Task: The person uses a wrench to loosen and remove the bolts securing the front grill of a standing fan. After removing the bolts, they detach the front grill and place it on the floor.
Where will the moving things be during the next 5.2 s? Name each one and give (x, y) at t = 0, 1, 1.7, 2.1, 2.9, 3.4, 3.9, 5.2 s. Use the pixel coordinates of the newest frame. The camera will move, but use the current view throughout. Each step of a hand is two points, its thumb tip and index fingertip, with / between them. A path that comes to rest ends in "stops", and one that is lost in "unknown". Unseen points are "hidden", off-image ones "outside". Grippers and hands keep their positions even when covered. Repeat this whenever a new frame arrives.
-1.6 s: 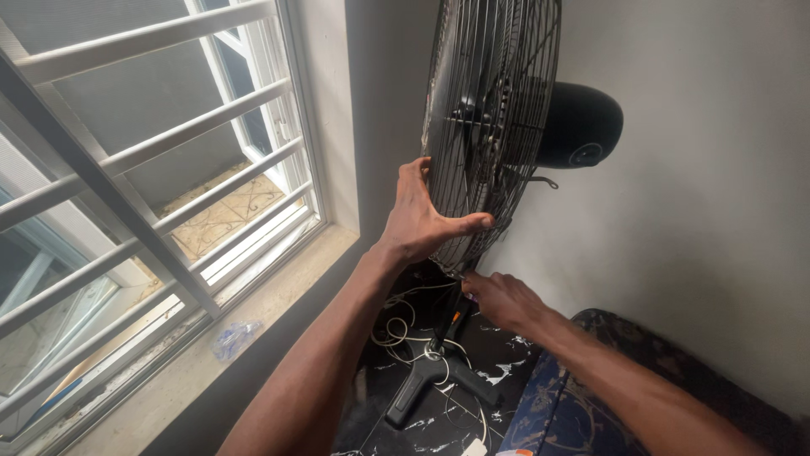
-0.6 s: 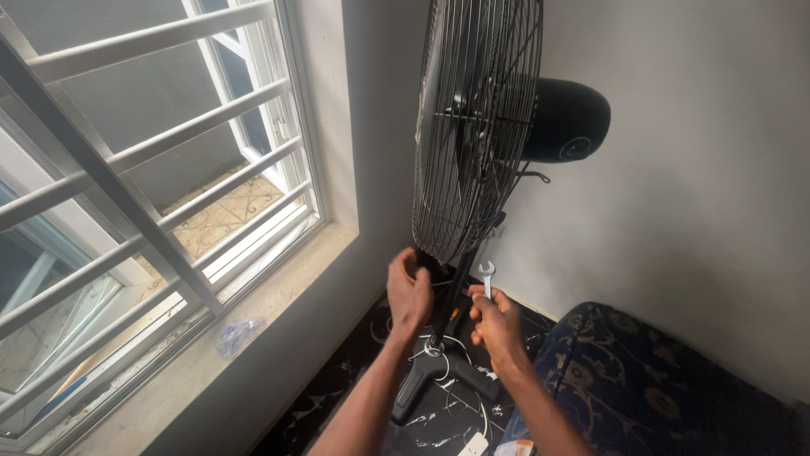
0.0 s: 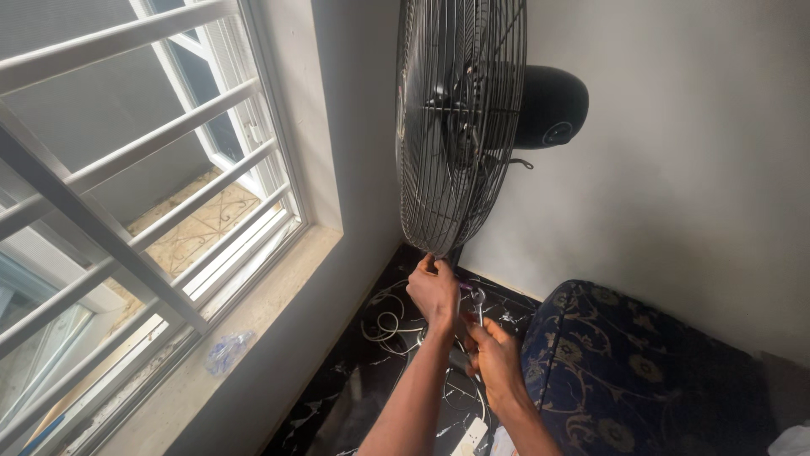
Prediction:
silver open-end wrench: (476, 324) (455, 315) (442, 283) stops
left hand: (439, 260)/(432, 254) (449, 282)/(442, 288) (432, 274)/(431, 262) (445, 275)/(434, 259) (442, 278)/(430, 260) (437, 273)/(411, 252) (472, 224)/(402, 142) (475, 226)/(404, 158)
right hand: (470, 320)/(464, 326) (458, 327)/(460, 312) (445, 297)/(440, 279) (451, 297)/(452, 274) (448, 299)/(449, 272) (448, 302)/(451, 278) (445, 292)/(444, 270) (453, 281)/(449, 282)

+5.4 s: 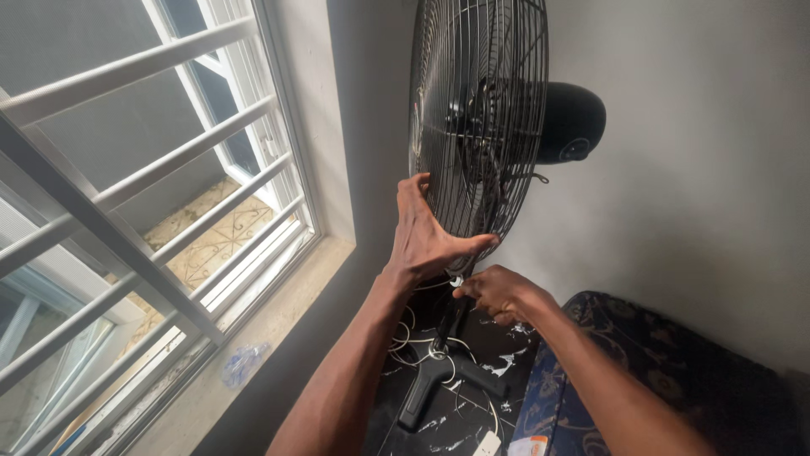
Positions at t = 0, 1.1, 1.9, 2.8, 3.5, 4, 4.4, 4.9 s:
silver open-end wrench: (462, 286) (470, 289) (479, 284) (480, 300) (486, 282) (475, 301) (479, 284) (482, 265)
right hand: (466, 284)/(459, 294) (481, 305)/(469, 280) (482, 288)/(471, 284) (487, 315)/(479, 296) (500, 280)/(494, 273) (484, 316)/(471, 315) (487, 291)/(487, 287) (487, 260)/(499, 274)

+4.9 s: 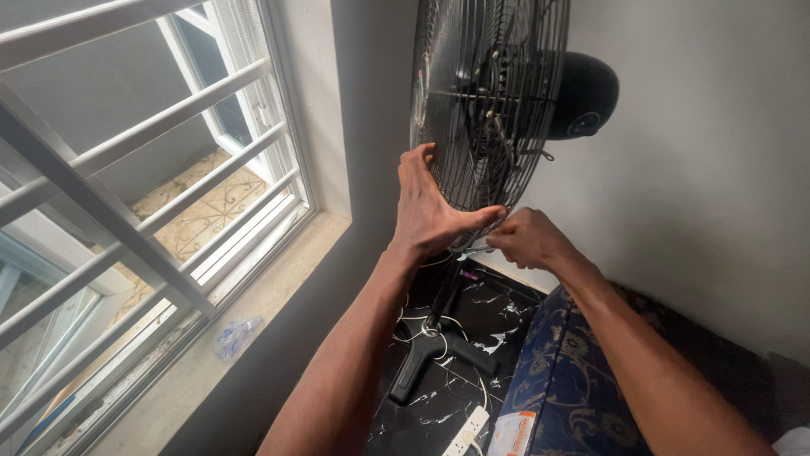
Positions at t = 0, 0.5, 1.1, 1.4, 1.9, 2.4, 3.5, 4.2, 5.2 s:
silver open-end wrench: (483, 246) (489, 278) (544, 159) (539, 165) (529, 180) (520, 185) (521, 166) (494, 176) (473, 205)
black standing fan with wire grill: (494, 104) (490, 105) (492, 98) (477, 107) (475, 100) (479, 101) (479, 93) (447, 74) (488, 88)
left hand: (501, 212)/(428, 146) (497, 214)/(426, 144) (420, 170)/(418, 168) (431, 174)/(420, 171) (434, 177)/(424, 168) (389, 190)/(413, 212) (404, 187)/(443, 203) (368, 65)/(376, 88) outside
right hand: (488, 241)/(500, 255) (488, 273)/(486, 281) (465, 171)/(534, 154) (462, 173)/(536, 156) (468, 185)/(540, 167) (449, 182)/(534, 171) (445, 171)/(528, 162) (429, 168)/(519, 155) (424, 180)/(515, 193)

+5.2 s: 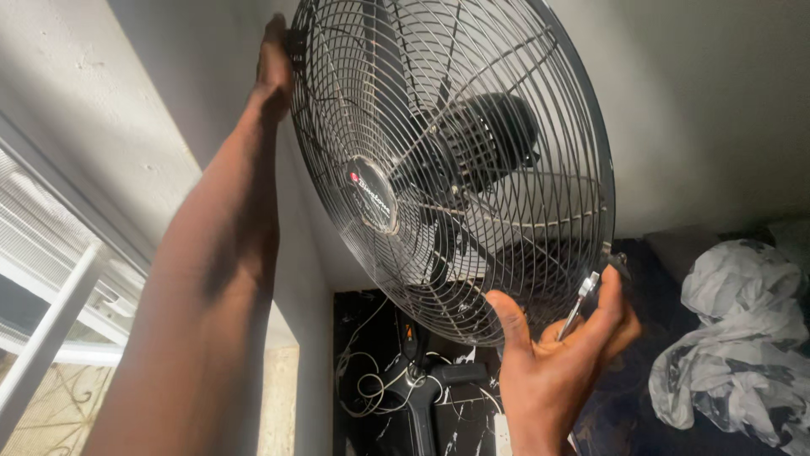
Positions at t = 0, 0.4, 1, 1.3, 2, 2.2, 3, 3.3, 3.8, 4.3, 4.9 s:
silver open-end wrench: (576, 308) (600, 299) (679, 221) (652, 190) (584, 304) (599, 310) (598, 284) (581, 301) (596, 286) (600, 272) (591, 327)
black standing fan with wire grill: (445, 158) (449, 162) (457, 169) (460, 167) (450, 179) (451, 172) (441, 170) (432, 166) (436, 169) (439, 162) (408, 170)
left hand: (275, 22)/(303, 34) (278, 18)/(298, 29) (254, 104)/(244, 101) (277, 122)/(245, 135) (289, 225)/(235, 219) (287, 230)/(254, 236) (280, 224)/(265, 232) (274, 227)/(236, 230) (270, 241)/(239, 232) (334, 211)/(256, 224) (388, 269)/(335, 296)
right hand: (488, 303)/(610, 273) (512, 294)/(631, 264) (620, 240)/(674, 179) (614, 209)/(645, 144) (577, 242)/(588, 233) (591, 243)/(584, 237) (578, 257)/(579, 243) (570, 275)/(556, 268) (588, 257)/(581, 245) (616, 219)/(571, 231) (575, 285)/(559, 276)

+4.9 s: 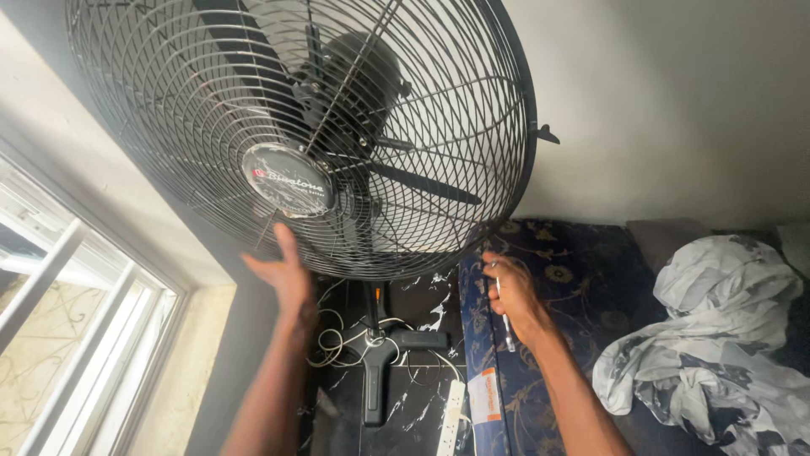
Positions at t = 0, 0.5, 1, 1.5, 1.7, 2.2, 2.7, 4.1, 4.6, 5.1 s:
silver open-end wrench: (502, 310) (501, 317) (498, 328) (474, 280) (472, 273) (469, 275) (466, 269) (508, 258) (480, 262) (482, 271)
black standing fan with wire grill: (332, 127) (330, 130) (334, 134) (330, 140) (325, 139) (319, 136) (318, 141) (319, 136) (306, 134) (303, 136)
left hand: (282, 227)/(241, 249) (355, 261)/(397, 245) (362, 263)/(402, 244) (353, 267)/(399, 241) (355, 267)/(399, 244) (353, 267)/(400, 248) (358, 272)/(395, 251) (340, 270)/(375, 267) (338, 270)/(374, 264) (334, 272)/(368, 254)
right hand: (493, 266)/(484, 255) (492, 287)/(480, 290) (484, 301)/(476, 296) (479, 283)/(472, 274) (476, 278)/(466, 270) (476, 282)/(466, 273) (472, 270)/(462, 262) (512, 257)/(516, 253) (490, 266)/(497, 261) (495, 274)/(504, 270)

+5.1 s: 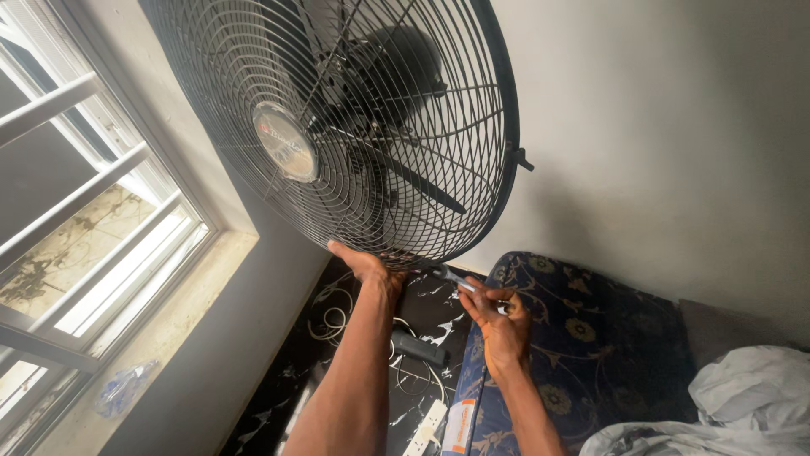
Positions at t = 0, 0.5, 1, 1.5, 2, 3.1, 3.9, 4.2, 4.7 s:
silver open-end wrench: (466, 286) (464, 290) (466, 284) (460, 286) (454, 272) (438, 276) (428, 274) stops
left hand: (328, 242)/(371, 239) (329, 241)/(376, 226) (330, 241)/(374, 238) (327, 243)/(374, 235) (328, 250)/(364, 243) (331, 246)/(371, 237) (327, 246)/(367, 223) (327, 250)/(367, 228) (324, 245)/(370, 230)
right hand: (477, 293)/(488, 293) (467, 301)/(472, 292) (472, 297)/(466, 277) (458, 284)/(450, 278) (454, 275)/(450, 274) (432, 298)/(443, 292) (428, 278)/(421, 284) (428, 274)/(431, 286) (423, 273)/(433, 279)

